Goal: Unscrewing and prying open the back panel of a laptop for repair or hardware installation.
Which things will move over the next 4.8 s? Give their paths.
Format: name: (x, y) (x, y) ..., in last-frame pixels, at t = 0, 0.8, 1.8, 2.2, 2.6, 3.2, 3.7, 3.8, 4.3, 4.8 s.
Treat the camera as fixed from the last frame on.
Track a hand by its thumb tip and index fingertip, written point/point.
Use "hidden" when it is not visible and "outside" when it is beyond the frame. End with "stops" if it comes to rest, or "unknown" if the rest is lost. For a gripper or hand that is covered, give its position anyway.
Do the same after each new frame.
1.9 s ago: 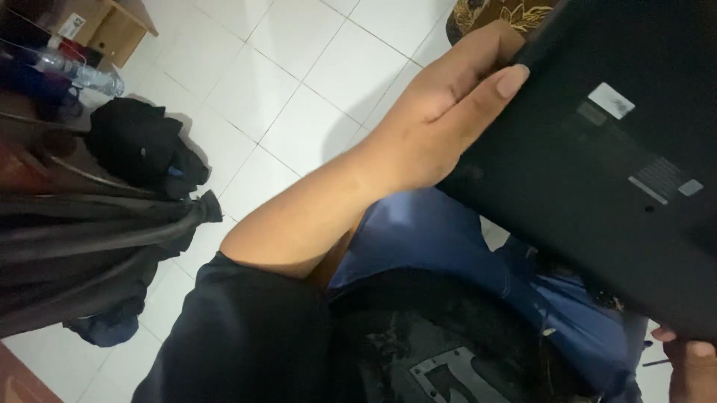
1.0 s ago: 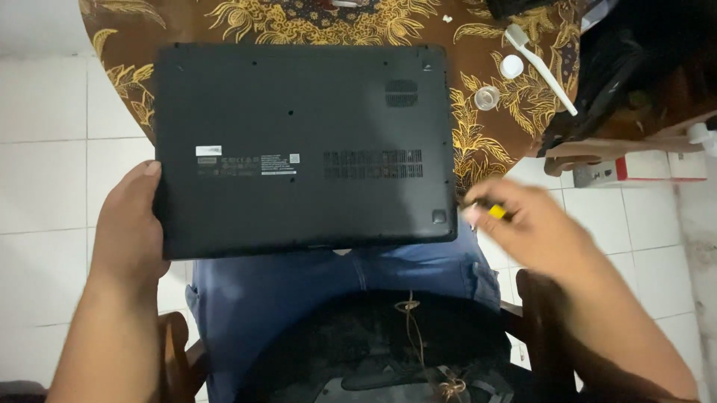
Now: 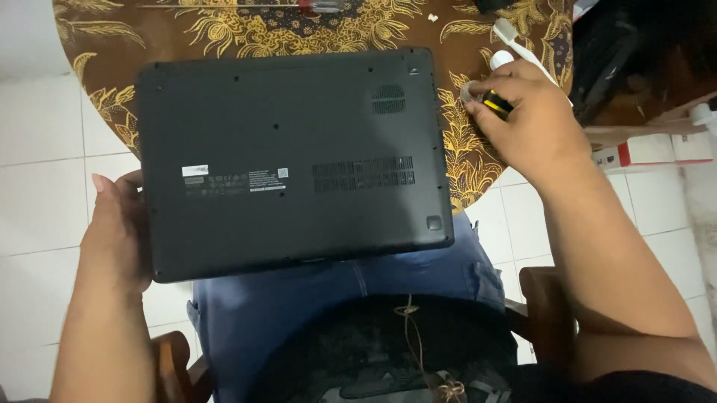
black laptop: (294, 163) (298, 162) (313, 155) stops
black and yellow screwdriver: (496, 104) (484, 91) (501, 251) (548, 262) (599, 264) (606, 203) (602, 197) (596, 182) (602, 115) (599, 94)
tiny screw: hidden hidden hidden (470, 267) (445, 192) (455, 197) (467, 208) (469, 207) (484, 139) (474, 118)
left hand: (92, 172)/(162, 172) (93, 175)/(162, 171) (429, 266)/(429, 245) (465, 267)/(462, 264) (432, 191)/(437, 198) (441, 198)/(450, 207) (454, 208)/(454, 214) (458, 208)/(456, 213) (515, 140)/(510, 133) (535, 144)/(515, 26)
right hand: (474, 105)/(472, 89) (465, 101)/(467, 100) (445, 243)/(457, 240) (477, 276)/(480, 264) (585, 279)/(566, 234) (671, 227)/(606, 191) (658, 215)/(619, 187) (655, 190)/(612, 172) (668, 87)/(638, 92) (660, 62)/(638, 75)

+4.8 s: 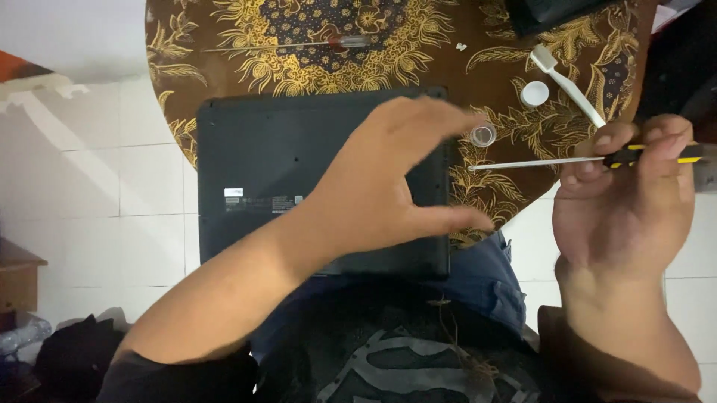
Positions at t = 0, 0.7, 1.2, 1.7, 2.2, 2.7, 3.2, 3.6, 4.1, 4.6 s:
black laptop: (323, 182) (314, 183) (310, 180) (310, 178) (307, 176) (306, 176) (305, 176) (305, 176) (305, 180) (314, 182)
black and yellow screwdriver: (605, 160) (587, 49) (533, 37) (529, 40) (515, 47) (480, 40) (444, 40) (441, 42) (442, 44) hidden
tiny screw: (470, 168) (464, 95) (443, 92) hidden hidden hidden hidden hidden hidden hidden
left hand: (483, 228)/(483, 108) (432, 93)/(392, 115) (432, 79)/(415, 84) (431, 77)/(409, 104) (433, 77)/(395, 102) (434, 77)/(391, 96) (436, 75)/(387, 96) (438, 75)/(388, 96) (434, 77)/(383, 92) (420, 62)/(391, 91)
right hand: (672, 138)/(655, 142) (625, 7)/(603, 26) outside/(536, 29) outside/(534, 30) (505, 36)/(510, 43) (477, 9)/outside outside outside/(475, 5) outside (445, 6)/(463, 33)

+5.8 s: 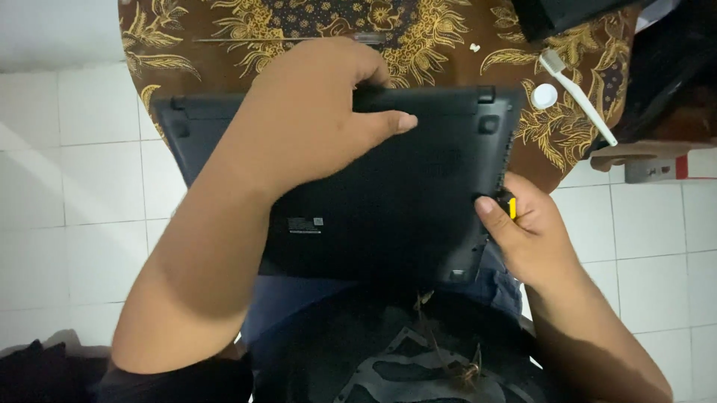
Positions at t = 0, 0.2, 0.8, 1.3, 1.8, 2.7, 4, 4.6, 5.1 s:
black laptop: (347, 188) (347, 194) (357, 199) (343, 193) (343, 199) (342, 196) (339, 196) (344, 197) (347, 194)
black and yellow screwdriver: (510, 207) (515, 205) (512, 200) (555, 153) (505, 69) (533, 57) (570, 63) (543, 59) (533, 50)
left hand: (409, 116)/(374, 112) (419, 115)/(379, 117) (423, 108)/(386, 112) (421, 109)/(362, 114) (420, 109)/(359, 115) (418, 93)/(370, 120) (471, 87)/(428, 97) (470, 90)/(461, 88) (438, 77)/(481, 85)
right hand: (480, 199)/(469, 199) (490, 201)/(475, 195) (491, 194)/(480, 194) (515, 148)/(516, 138) (471, 81)/(483, 108) (501, 71)/(490, 67) (610, 28)/(612, 17) (569, 42)/(549, 45) (567, 33)/(540, 42)

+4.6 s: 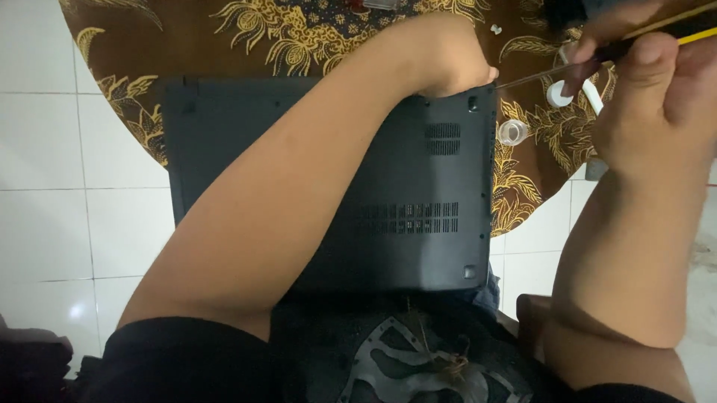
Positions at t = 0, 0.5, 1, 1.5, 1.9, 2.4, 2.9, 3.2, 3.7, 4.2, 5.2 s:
black and yellow screwdriver: (605, 54) (594, 41) (600, 57) (710, 27) (548, 96) (670, 159) (634, 209) (693, 206) (673, 191) (670, 197) (658, 212)
tiny screw: hidden hidden hidden hidden hidden (634, 104) (588, 175) (550, 192) (548, 219) (546, 223) (499, 188)
left hand: (480, 77)/(468, 73) (448, 57)/(490, 71) (454, 52)/(493, 60) (502, 59)/(469, 66) (521, 4)/(484, 36) (638, 90)/(580, 134) (636, 214)/(577, 202) (557, 187)/(518, 185) (522, 226)/(527, 217) (521, 232)/(524, 215) (532, 242)/(534, 235)
right hand: (656, 37)/(606, 37) (655, 25)/(597, 32) (664, 35)/(643, 23) (674, 48)/(688, 25) (526, 100)/(535, 107) (624, 106)/(624, 109) (576, 168)/(567, 157) (662, 208)/(674, 134) outside/(707, 184) outside/(699, 211) outside/(692, 231)

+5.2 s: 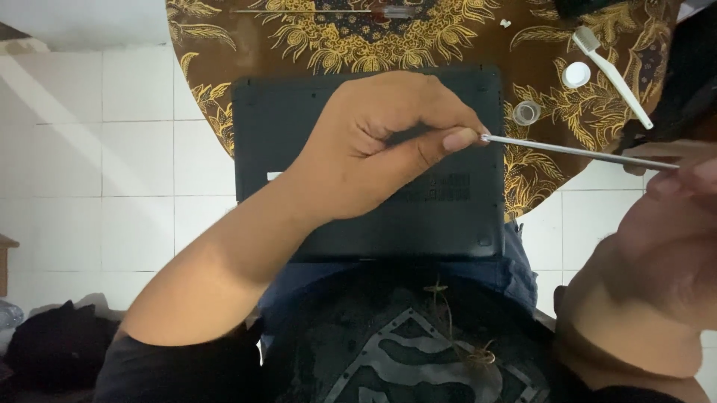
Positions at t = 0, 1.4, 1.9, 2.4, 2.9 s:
black and yellow screwdriver: (670, 167) (601, 41) (566, 46) (588, 41) (579, 41)
tiny screw: (485, 138) (463, 73) (455, 80) (469, 84) (462, 84)
left hand: (464, 133)/(479, 140) (429, 66)/(424, 73) (430, 65)/(408, 83) (430, 67)/(404, 88) (427, 68)/(411, 87)
right hand: outside/(710, 183) (640, 25)/(604, 27) (584, 28)/(561, 35) (592, 34)/(576, 34) (588, 28)/(569, 34)

